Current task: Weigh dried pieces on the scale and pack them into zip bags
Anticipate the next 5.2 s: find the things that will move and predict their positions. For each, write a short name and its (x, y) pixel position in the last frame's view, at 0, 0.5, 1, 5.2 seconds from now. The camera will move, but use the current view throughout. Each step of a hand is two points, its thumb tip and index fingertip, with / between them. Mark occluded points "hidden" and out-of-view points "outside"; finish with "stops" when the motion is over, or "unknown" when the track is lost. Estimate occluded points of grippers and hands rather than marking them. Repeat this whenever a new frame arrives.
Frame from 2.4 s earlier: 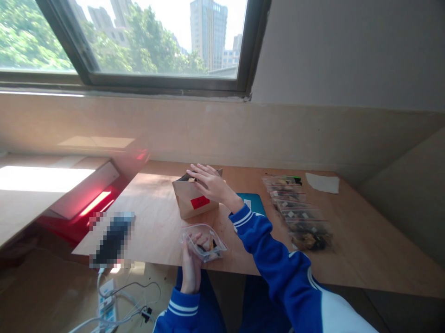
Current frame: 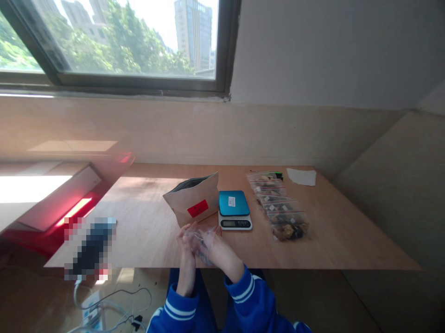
clear zip bag: (199, 244) (202, 239) (201, 229) hidden
left hand: (184, 235)/(188, 228) (188, 231)/(194, 223) (198, 233)/(196, 227) unknown

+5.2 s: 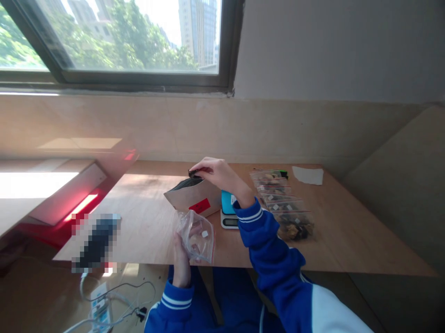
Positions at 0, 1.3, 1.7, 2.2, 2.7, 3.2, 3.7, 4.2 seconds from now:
clear zip bag: hidden (199, 245) (142, 240) (161, 222) (164, 219) (160, 216) stops
clear zip bag: (296, 228) (296, 228) (296, 228) (296, 228) (294, 226) (312, 246) (217, 250) (216, 252)
right hand: (197, 173)/(189, 174) (200, 222)/(201, 207) (268, 207)/(262, 202) (297, 223)/(294, 212) (302, 217)/(298, 212) (298, 232)/(297, 234) (222, 253)/(220, 256) (222, 252)/(217, 251)

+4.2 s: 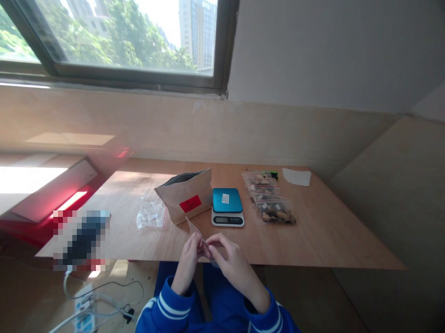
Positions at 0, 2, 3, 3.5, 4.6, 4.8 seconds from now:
clear zip bag: (201, 241) (199, 227) (193, 231) (193, 244) (193, 236) (193, 235)
brown and tan dried pieces: hidden hidden (203, 241) (204, 247) (199, 217) (199, 215)
left hand: (203, 232)/(202, 245) (195, 225)/(202, 220) (187, 230)/(194, 222) (185, 236)/(195, 227) (186, 230)/(195, 218) (185, 230)/(195, 219)
right hand: (210, 246)/(205, 245) (219, 214)/(225, 207) (195, 244)/(188, 221) (197, 253)/(190, 233) (196, 220)/(195, 214) (198, 213)/(197, 208)

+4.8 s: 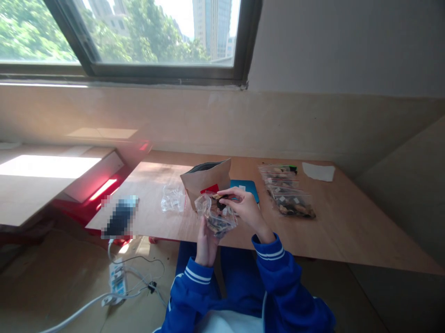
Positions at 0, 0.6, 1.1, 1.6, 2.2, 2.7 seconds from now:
brown and tan dried pieces: (220, 201) (197, 165) hidden hidden hidden hidden
dark dried pieces: hidden hidden hidden (216, 214) (217, 161) (203, 167)
left hand: (205, 215)/(213, 206) (205, 212)/(212, 204) (204, 211)/(208, 201) (202, 211)/(202, 203) stops
right hand: (219, 199)/(218, 194) (210, 167)/(201, 170) (221, 204)/(216, 205) (212, 220)/(207, 215) (215, 164)/(215, 155) (206, 169)/(198, 169)

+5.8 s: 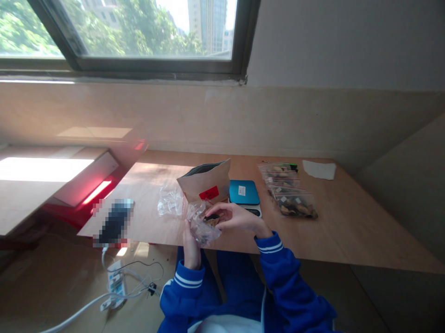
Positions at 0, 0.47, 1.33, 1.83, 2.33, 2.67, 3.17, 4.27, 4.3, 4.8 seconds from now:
clear zip bag: (202, 225) (206, 223) (205, 223) (203, 222) (181, 215) (167, 210) (175, 223) (156, 219) (150, 217) (170, 202)
brown and tan dried pieces: (211, 218) (221, 165) hidden hidden hidden hidden hidden hidden hidden hidden
right hand: (216, 231)/(206, 217) (221, 175)/(224, 161) (212, 174)/(204, 175) (202, 238)/(200, 244) (210, 215)/(210, 215) (212, 164)/(210, 161) (176, 205)/(175, 193) (246, 192)/(239, 188) (254, 191)/(248, 186) (297, 197)/(296, 197)

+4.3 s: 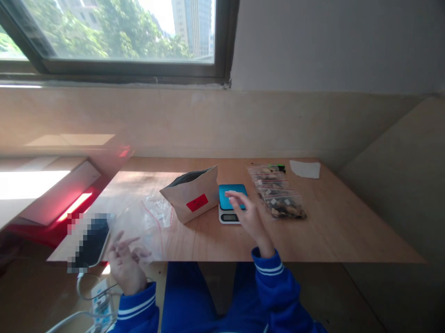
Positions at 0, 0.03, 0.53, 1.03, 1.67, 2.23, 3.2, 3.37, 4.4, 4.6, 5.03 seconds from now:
clear zip bag: (139, 235) (133, 234) (156, 213) stops
clear zip bag: (286, 206) (286, 206) (286, 208) (308, 232) (231, 237) (204, 254) (217, 242) (211, 240) (204, 245) (204, 242) (204, 236)
black and tan dried pieces: hidden hidden hidden hidden hidden hidden hidden hidden (210, 243) (211, 236) (220, 196)
left hand: (124, 240)/(123, 233) (118, 240)/(117, 234) (147, 208)/(134, 200) (168, 204)/(170, 204) (228, 237)/(234, 241) (208, 251)/(211, 261) (199, 238)/(205, 228) (197, 239)/(205, 228) (188, 235)/(197, 228) (186, 233)/(202, 225) (188, 231)/(201, 223)
right hand: (235, 199)/(228, 195) (243, 198)/(237, 192) (287, 198)/(285, 199) (321, 228)/(320, 230) (237, 232)/(234, 233) (211, 253)/(216, 256) (224, 215)/(227, 210) (223, 218)/(226, 213) (207, 258)/(197, 242) (208, 246)/(200, 233) (216, 202)/(222, 186)

